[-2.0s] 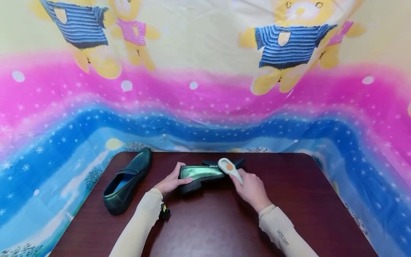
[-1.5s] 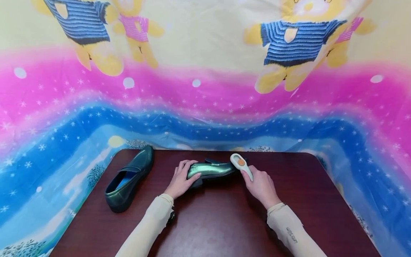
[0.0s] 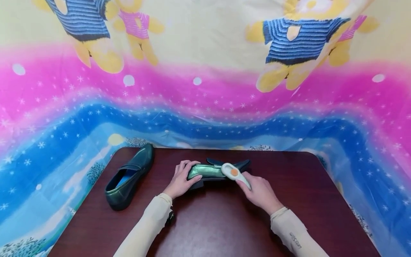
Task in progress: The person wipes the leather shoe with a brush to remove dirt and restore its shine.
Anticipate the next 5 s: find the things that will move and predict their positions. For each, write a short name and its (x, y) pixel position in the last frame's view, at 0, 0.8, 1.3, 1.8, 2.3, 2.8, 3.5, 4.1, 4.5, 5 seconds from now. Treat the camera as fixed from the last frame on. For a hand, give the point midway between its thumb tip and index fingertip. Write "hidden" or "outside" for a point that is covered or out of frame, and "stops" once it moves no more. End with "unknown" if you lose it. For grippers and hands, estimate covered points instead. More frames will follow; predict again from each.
white shoe brush: (237, 175) (241, 169) (257, 165) (244, 170) (258, 164) (250, 163) (243, 171) (236, 166) (244, 164) (249, 161)
left hand: (203, 170) (203, 172) (204, 173) (203, 171) (203, 171) (203, 177) (204, 181) (205, 182) (204, 182) (202, 165)
right hand: (241, 181) (244, 176) (260, 170) (248, 176) (261, 169) (253, 170) (246, 179) (242, 171) (250, 169) (253, 168)

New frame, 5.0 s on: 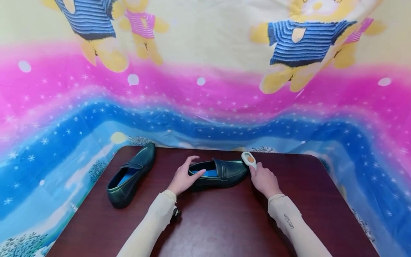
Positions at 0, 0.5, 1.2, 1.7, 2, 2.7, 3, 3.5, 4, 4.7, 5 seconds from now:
dark green leather loafer: (218, 173) (219, 174) (220, 172) (225, 164) (225, 163) (224, 169) (225, 168) (226, 172) stops
white shoe brush: (251, 162) (244, 161) (243, 156) (246, 155) (261, 156) (237, 158) (258, 159) (242, 162) (248, 160) (252, 162) (253, 164)
left hand: (204, 165) (204, 167) (201, 162) (203, 163) (203, 164) (203, 169) (203, 171) (204, 175) (204, 178) (197, 174) (204, 171)
right hand: (255, 169) (248, 167) (247, 164) (250, 161) (265, 163) (241, 166) (261, 167) (247, 170) (251, 169) (256, 170) (258, 172)

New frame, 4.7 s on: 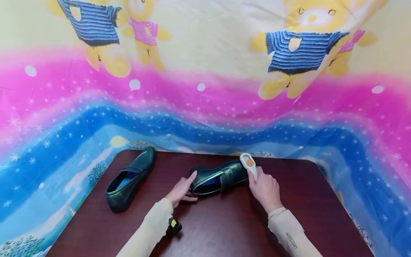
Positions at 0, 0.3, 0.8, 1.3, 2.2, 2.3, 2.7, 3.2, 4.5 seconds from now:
white shoe brush: (250, 166) (252, 168) (222, 175) (218, 179) (213, 186) (220, 185) (235, 182) (217, 190) (245, 176)
left hand: (196, 178) (204, 175) (203, 171) (201, 172) (201, 172) (201, 173) (201, 173) (200, 174) (207, 174)
right hand: (255, 174) (256, 176) (228, 183) (224, 187) (219, 192) (226, 192) (239, 191) (223, 197) (250, 185)

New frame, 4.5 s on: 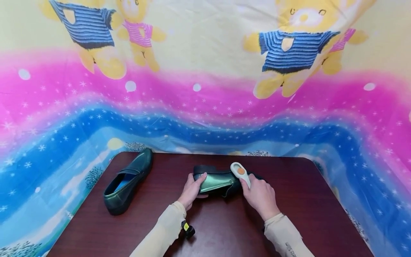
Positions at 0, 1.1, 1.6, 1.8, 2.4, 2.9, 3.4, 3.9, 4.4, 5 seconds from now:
dark green leather loafer: (226, 183) (227, 182) (226, 179) (226, 179) (225, 179) (225, 177) (225, 177) (225, 177) stops
white shoe brush: (242, 175) (246, 176) (235, 173) (255, 172) (237, 172) (265, 175) (242, 167) (264, 170) (248, 167) (268, 171)
right hand: (247, 183) (250, 185) (241, 179) (258, 180) (242, 180) (268, 183) (247, 175) (267, 178) (252, 174) (272, 179)

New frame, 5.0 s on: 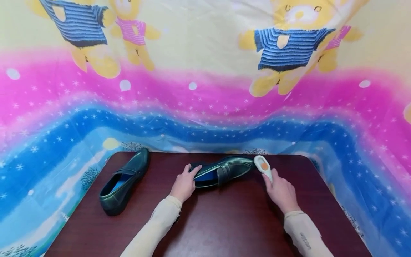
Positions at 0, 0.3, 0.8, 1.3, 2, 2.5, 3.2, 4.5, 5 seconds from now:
white shoe brush: (265, 169) (261, 167) (245, 165) (267, 169) (243, 162) (267, 167) (250, 163) (283, 164) (285, 164)
right hand: (268, 177) (265, 175) (250, 172) (272, 176) (248, 168) (271, 175) (255, 170) (287, 169) (291, 167)

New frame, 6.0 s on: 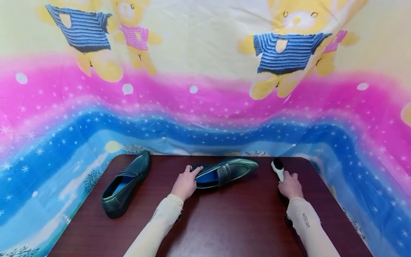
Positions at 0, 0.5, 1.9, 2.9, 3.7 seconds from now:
dark green leather loafer: (223, 173) (223, 174) (211, 177) (187, 181) (157, 180)
left hand: (201, 174) (201, 174) (194, 179) (177, 198) (148, 196)
right hand: (285, 176) (285, 179) (231, 182) (200, 182) (166, 190)

